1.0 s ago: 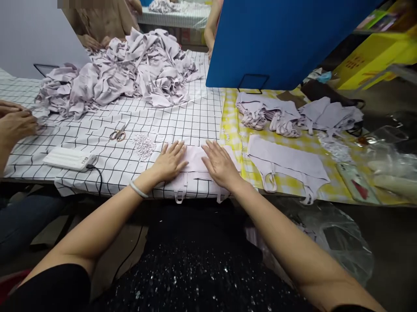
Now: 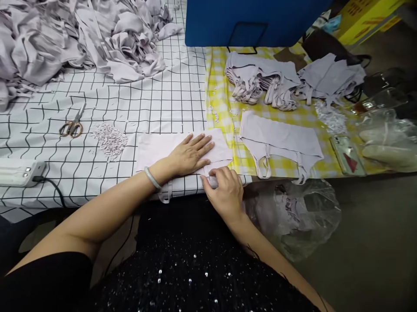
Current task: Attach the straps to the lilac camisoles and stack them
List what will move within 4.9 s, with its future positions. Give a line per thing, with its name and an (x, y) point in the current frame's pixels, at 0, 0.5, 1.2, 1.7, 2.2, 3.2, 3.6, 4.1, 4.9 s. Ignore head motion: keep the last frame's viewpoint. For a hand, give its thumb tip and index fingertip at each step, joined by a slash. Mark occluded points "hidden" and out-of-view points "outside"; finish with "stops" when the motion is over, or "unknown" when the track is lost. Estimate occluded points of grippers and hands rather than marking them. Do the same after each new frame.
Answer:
lilac camisole with straps: (182, 154) (182, 155) (181, 156) (186, 146) (319, 216) (289, 129) (282, 131) (282, 135) (286, 141)
left hand: (208, 160)/(214, 144) (209, 162)/(213, 144) (144, 141)/(146, 135) unknown
right hand: (205, 174)/(209, 175) (209, 174)/(209, 177) (217, 135)/(221, 135) (223, 132)/(222, 128) outside (326, 122)/(316, 129) (320, 125)/(320, 121) (294, 127)/(300, 118) (158, 83)/(152, 80)

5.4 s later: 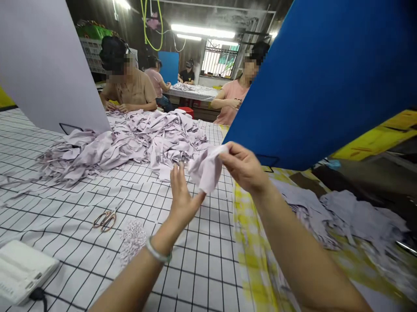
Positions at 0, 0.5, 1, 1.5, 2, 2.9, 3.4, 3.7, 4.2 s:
lilac camisole with straps: (207, 166) outside outside outside outside outside outside outside outside
left hand: (206, 193)/(190, 168) (189, 268)/(189, 258) outside/(199, 305) (179, 273)/(186, 254) (185, 279)/(190, 268) (149, 295)/(160, 259) (173, 275)/(183, 263) (169, 267)/(168, 275) outside/(161, 264)
right hand: (218, 154)/(217, 157) (237, 243)/(238, 237) outside (229, 302)/(229, 281) outside outside outside outside outside/(292, 298)

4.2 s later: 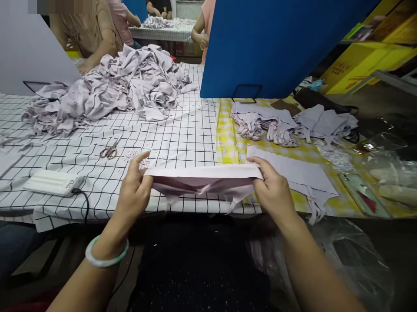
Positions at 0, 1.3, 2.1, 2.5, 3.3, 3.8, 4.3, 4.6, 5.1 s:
lilac camisole with straps: (203, 182) (193, 187) (202, 178) (198, 180) (189, 178) (191, 180) (195, 180) (197, 177) (194, 176)
left hand: (154, 176)/(152, 156) (165, 168)/(165, 169) (171, 180)/(171, 172) (159, 176)/(163, 171) (163, 157)/(167, 155) (170, 178)/(160, 155) (169, 190)/(159, 167) (183, 182)/(179, 162) (223, 197)/(235, 199)
right hand: (255, 179)/(244, 161) (225, 172)/(225, 175) (240, 179)/(238, 166) (240, 182)/(231, 175) (208, 179)/(210, 163) (219, 181)/(219, 170) (240, 182)/(235, 181) (219, 174)/(220, 160) (225, 221)/(220, 220)

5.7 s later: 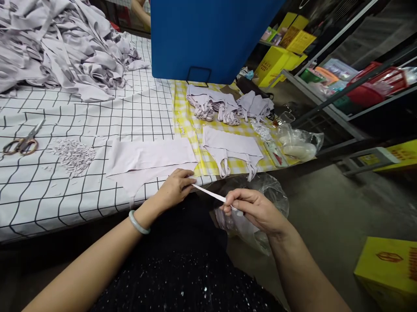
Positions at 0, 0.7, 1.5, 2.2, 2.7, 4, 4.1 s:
lilac camisole with straps: (151, 163) (147, 159) (152, 157) (149, 149) (149, 148) (158, 163) (154, 166)
left hand: (192, 185)/(198, 182) (192, 185)/(197, 186) (180, 184)/(181, 188) (167, 160)/(169, 163) (166, 159)/(168, 163) (130, 163)/(138, 161) (117, 191)/(132, 188)
right hand: (229, 203)/(225, 204) (216, 135)/(212, 138) (184, 188)/(187, 199) (173, 160)/(171, 163) (173, 157)/(171, 162) (162, 218)/(158, 215) (131, 219)/(129, 214)

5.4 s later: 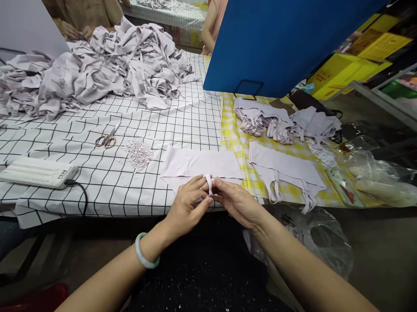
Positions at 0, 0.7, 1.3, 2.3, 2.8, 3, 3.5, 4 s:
lilac camisole with straps: (202, 168) (199, 170) (202, 166) (201, 165) (202, 170) (202, 166) (398, 205) (294, 163)
left hand: (210, 200)/(213, 203) (187, 188)/(188, 193) (183, 171)/(185, 173) (181, 180)/(187, 174) (167, 157)/(167, 152) (168, 152)/(166, 150) (302, 161)/(277, 155) (264, 146)/(260, 141)
right hand: (215, 179)/(207, 191) (190, 192)/(197, 205) (190, 173)/(186, 177) (193, 189)/(187, 200) (229, 155)/(233, 156) (237, 157)/(239, 156) outside (316, 160)/(316, 161)

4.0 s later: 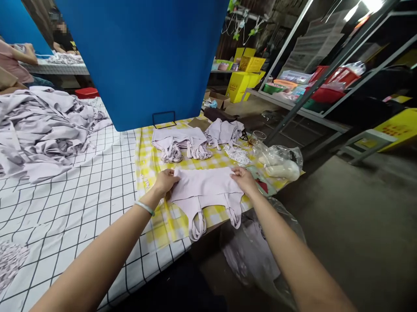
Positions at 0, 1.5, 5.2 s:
lilac camisole with straps: (205, 187) (212, 193) (212, 193)
lilac camisole with straps: hidden (18, 173) outside
left hand: (182, 177)/(177, 174) (54, 204)/(33, 192) (49, 268)/(95, 247)
right hand: (229, 171)/(231, 170) (37, 181)/(35, 182) outside

